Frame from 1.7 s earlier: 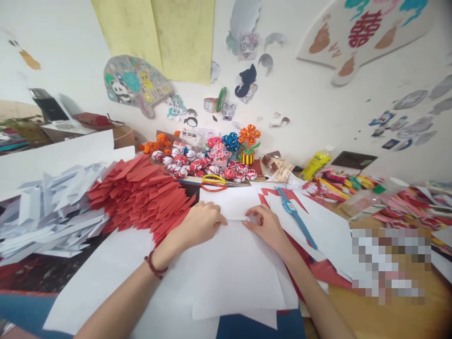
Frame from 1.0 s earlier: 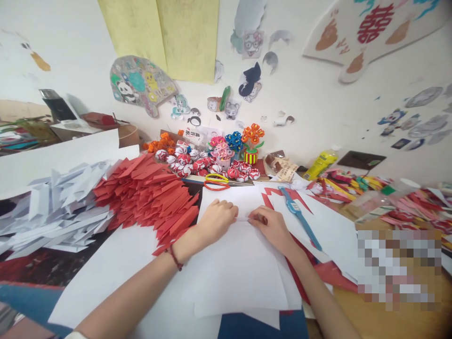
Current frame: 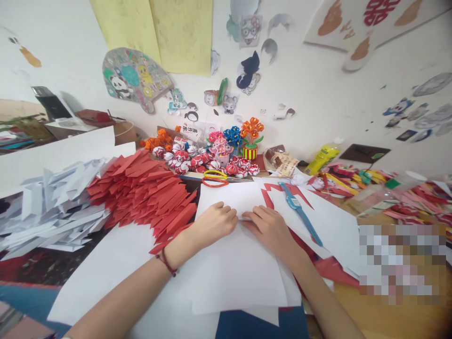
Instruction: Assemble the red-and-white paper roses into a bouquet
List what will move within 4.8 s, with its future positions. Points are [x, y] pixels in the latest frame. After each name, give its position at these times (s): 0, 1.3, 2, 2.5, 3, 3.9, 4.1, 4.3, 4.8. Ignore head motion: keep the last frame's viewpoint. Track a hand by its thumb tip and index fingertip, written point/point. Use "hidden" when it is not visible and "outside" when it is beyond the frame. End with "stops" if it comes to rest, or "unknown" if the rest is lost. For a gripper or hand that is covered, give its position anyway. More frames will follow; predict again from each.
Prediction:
folded white paper strip: [240, 218] [241, 203] [237, 203] [232, 192] [236, 200] [235, 200] [236, 202] [237, 202] [236, 198]
left hand: [232, 221]/[231, 223] [231, 205]/[230, 211] [223, 207]/[225, 212] [227, 197]/[226, 202] [229, 200]/[227, 206] [232, 203]/[231, 207] [232, 206]/[230, 211] [234, 205]/[233, 206] [229, 198]/[228, 201]

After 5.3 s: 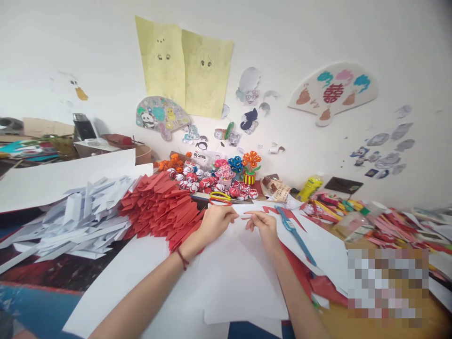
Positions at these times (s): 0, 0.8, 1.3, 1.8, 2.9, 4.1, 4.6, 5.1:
left hand: [236, 214]/[236, 220] [238, 215]/[236, 219] [242, 219]/[240, 218] [242, 216]/[243, 225] [244, 221]/[241, 221] stops
right hand: [251, 213]/[244, 212] [254, 210]/[248, 203] [253, 211]/[250, 215] [250, 212]/[246, 212] [249, 213]/[246, 214] [246, 214]/[245, 221] stops

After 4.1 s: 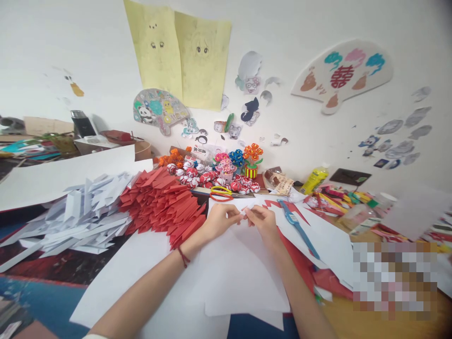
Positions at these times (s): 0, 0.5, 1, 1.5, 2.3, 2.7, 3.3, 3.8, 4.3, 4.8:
left hand: [246, 215]/[241, 222] [245, 216]/[239, 223] [243, 215]/[242, 219] [243, 215]/[238, 220] [228, 220]/[243, 218] unknown

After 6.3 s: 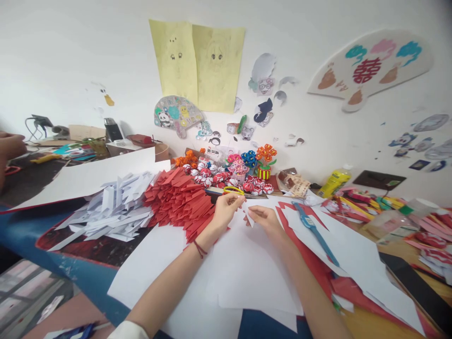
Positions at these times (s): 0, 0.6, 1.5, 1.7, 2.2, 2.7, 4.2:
left hand: [247, 196]/[244, 204] [251, 201]/[249, 204] [251, 202]/[253, 201] [250, 201]/[253, 200] [249, 200]/[250, 207] [250, 201]/[249, 209] [247, 198]/[249, 202]

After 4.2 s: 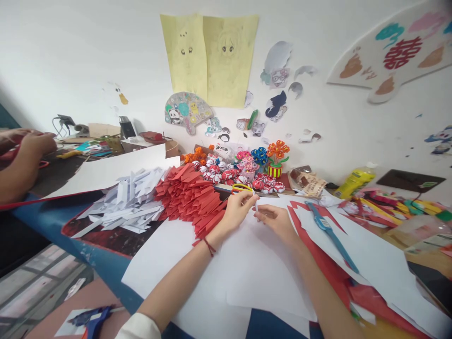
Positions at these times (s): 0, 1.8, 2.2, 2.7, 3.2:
folded white paper strip: [256, 203] [146, 170] hidden hidden hidden
left hand: [258, 196]/[259, 200] [144, 175]/[140, 169] [149, 195]/[144, 181] [146, 184]/[145, 174] [154, 205]/[160, 197]
right hand: [255, 213]/[255, 210] [276, 239]/[272, 234] [276, 240]/[273, 236] [276, 241]/[272, 237] [276, 236]/[271, 235]

